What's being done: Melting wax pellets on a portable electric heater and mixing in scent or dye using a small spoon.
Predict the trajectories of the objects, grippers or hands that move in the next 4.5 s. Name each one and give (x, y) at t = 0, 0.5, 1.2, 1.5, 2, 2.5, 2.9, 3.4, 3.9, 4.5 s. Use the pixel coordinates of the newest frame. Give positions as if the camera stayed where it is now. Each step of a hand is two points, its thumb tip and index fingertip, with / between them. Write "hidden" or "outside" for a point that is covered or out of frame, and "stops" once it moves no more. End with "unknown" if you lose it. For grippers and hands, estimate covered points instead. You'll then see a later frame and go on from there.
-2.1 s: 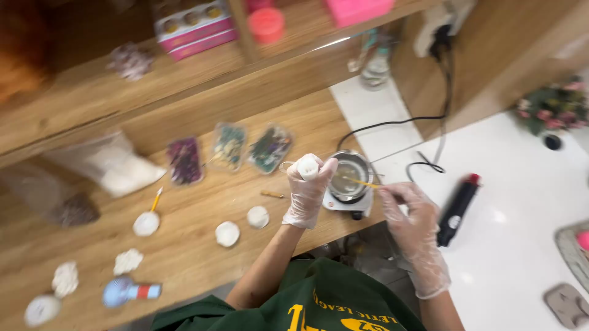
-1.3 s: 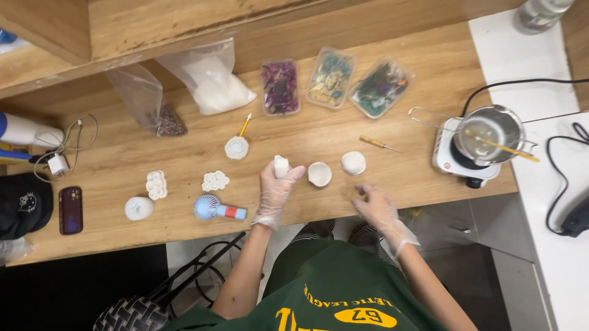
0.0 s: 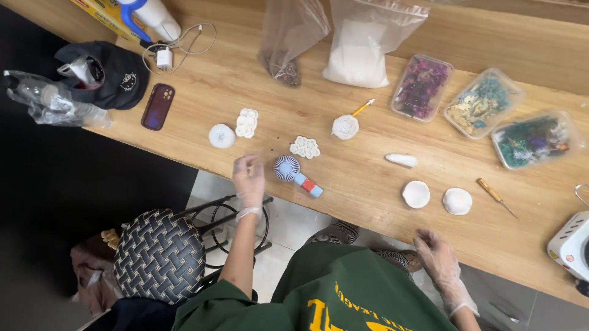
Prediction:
left hand: (259, 162)/(255, 158) (291, 159)/(291, 154) (465, 157)/(468, 154) (534, 178)/(545, 168) (467, 206)/(467, 196) (472, 211)/(469, 201) (468, 210)/(462, 201) (467, 209)/(461, 201) (458, 207)/(454, 198) (427, 208)/(442, 195)
right hand: (417, 238)/(420, 231) (421, 253)/(424, 249) outside outside outside (543, 276)/(529, 268) (539, 276)/(528, 267) (536, 274)/(521, 264) outside outside

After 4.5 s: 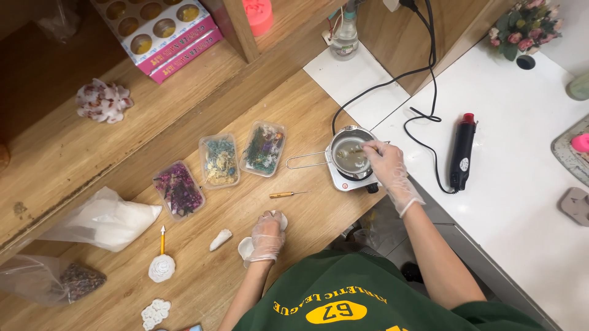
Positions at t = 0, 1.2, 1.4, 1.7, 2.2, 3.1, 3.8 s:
small gold spoon: (363, 150) (372, 139) (360, 153) (370, 138) (362, 138) (365, 139) (364, 144)
left hand: (280, 232)/(278, 215) (298, 172)/(286, 148) (309, 165)/(303, 139) (309, 166)/(307, 150) (312, 168)/(307, 151) stops
right hand: (366, 148)/(362, 149) (380, 139)/(375, 140) (367, 151)/(363, 150) (377, 134)/(373, 135) (367, 138)/(366, 137) (383, 142)/(385, 142) (385, 147)/(389, 148)

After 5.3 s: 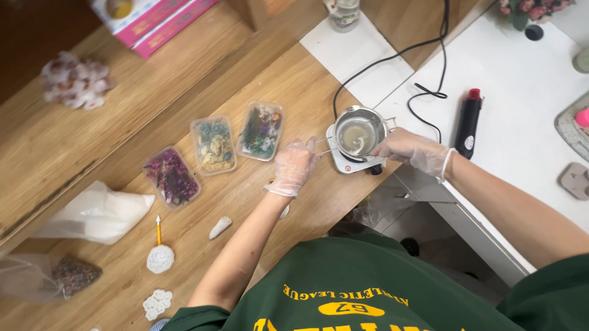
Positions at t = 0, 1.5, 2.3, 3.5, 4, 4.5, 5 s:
small gold spoon: (369, 152) (361, 138) (356, 139) (382, 128) (379, 129) (379, 123) (374, 118)
right hand: (385, 157)/(373, 156) (360, 150)/(352, 145) (355, 148)/(355, 149) (397, 134)/(391, 131) (391, 147)/(393, 144) (392, 140)/(397, 136) (387, 126)/(391, 124)

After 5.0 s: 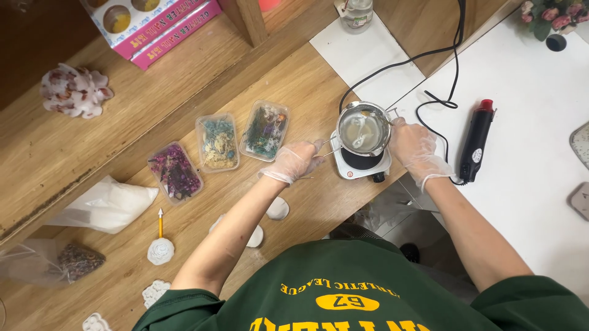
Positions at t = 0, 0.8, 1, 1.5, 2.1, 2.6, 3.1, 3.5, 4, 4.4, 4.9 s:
small gold spoon: (381, 120) (373, 118) (368, 127) (386, 130) (381, 125) (371, 128) (382, 118) (374, 122) (373, 118) (374, 115) (366, 119)
right hand: (393, 128)/(398, 126) (384, 125)/(381, 119) (381, 130)/(378, 124) (396, 145)/(401, 147) (393, 132)/(397, 134) (387, 130)/(380, 127) (391, 125)/(392, 123) (383, 129)/(378, 127) (381, 126)/(378, 124) (387, 118)/(380, 117) (378, 117)/(372, 118)

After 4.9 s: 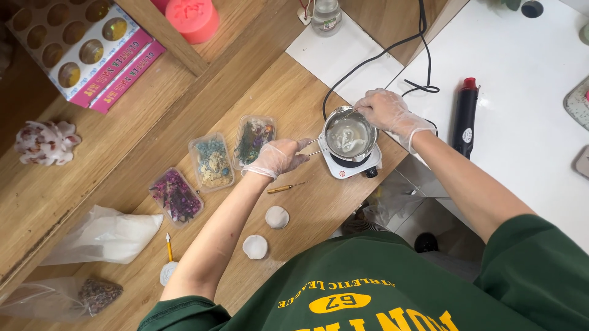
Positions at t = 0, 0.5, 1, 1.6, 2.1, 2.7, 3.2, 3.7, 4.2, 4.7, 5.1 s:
small gold spoon: (350, 113) (343, 115) (345, 114) (347, 115) (353, 133) (368, 124) (362, 120) (368, 126) (356, 138) (367, 137) (368, 144)
left hand: (307, 159)/(309, 139) (307, 159)/(307, 141) (309, 158)/(309, 139) (309, 159)/(308, 140) (307, 163)/(306, 144) (312, 167)/(307, 152) (316, 169)/(310, 153) (315, 168)/(308, 157) (315, 169)/(306, 159) (316, 168)/(308, 151) (310, 179)/(291, 156)
right hand: (361, 109)/(356, 111) (356, 120)/(352, 121) (356, 115)/(353, 116) (356, 114)/(353, 117) (365, 126)/(355, 127) (388, 125)/(388, 128) (373, 120)/(376, 119) (390, 133)/(391, 131) (370, 140)/(357, 140) (376, 143)/(373, 138) (379, 147)/(376, 147)

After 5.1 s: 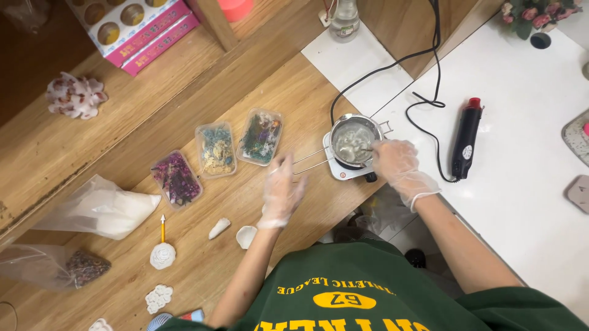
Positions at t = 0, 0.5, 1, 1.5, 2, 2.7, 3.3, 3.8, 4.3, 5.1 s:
small gold spoon: (366, 150) (372, 148) (383, 134) (385, 137) (372, 140) (374, 152) (368, 140) (372, 141) (374, 148) (364, 147)
round white silicone cup mold: (247, 237) (247, 237) (247, 237) (247, 237) (247, 237) (247, 237) (247, 237) (247, 237) (247, 237) (243, 219)
left hand: (308, 177)/(292, 153) (326, 229)/(316, 202) (339, 230)/(323, 204) (339, 229)/(323, 203) (335, 227)/(321, 204) (337, 225)/(324, 203) (336, 226)/(325, 203) (336, 226)/(324, 203) (303, 227)/(284, 211) (238, 218)/(233, 219)
right hand: (377, 154)/(374, 154) (383, 149)/(381, 149) (391, 139)/(391, 140) (394, 140)/(392, 140) (384, 142)/(386, 141) (383, 154)/(384, 154) (378, 143)/(384, 146) (379, 150)/(388, 150) (374, 143)/(390, 146) (374, 156)/(375, 150)

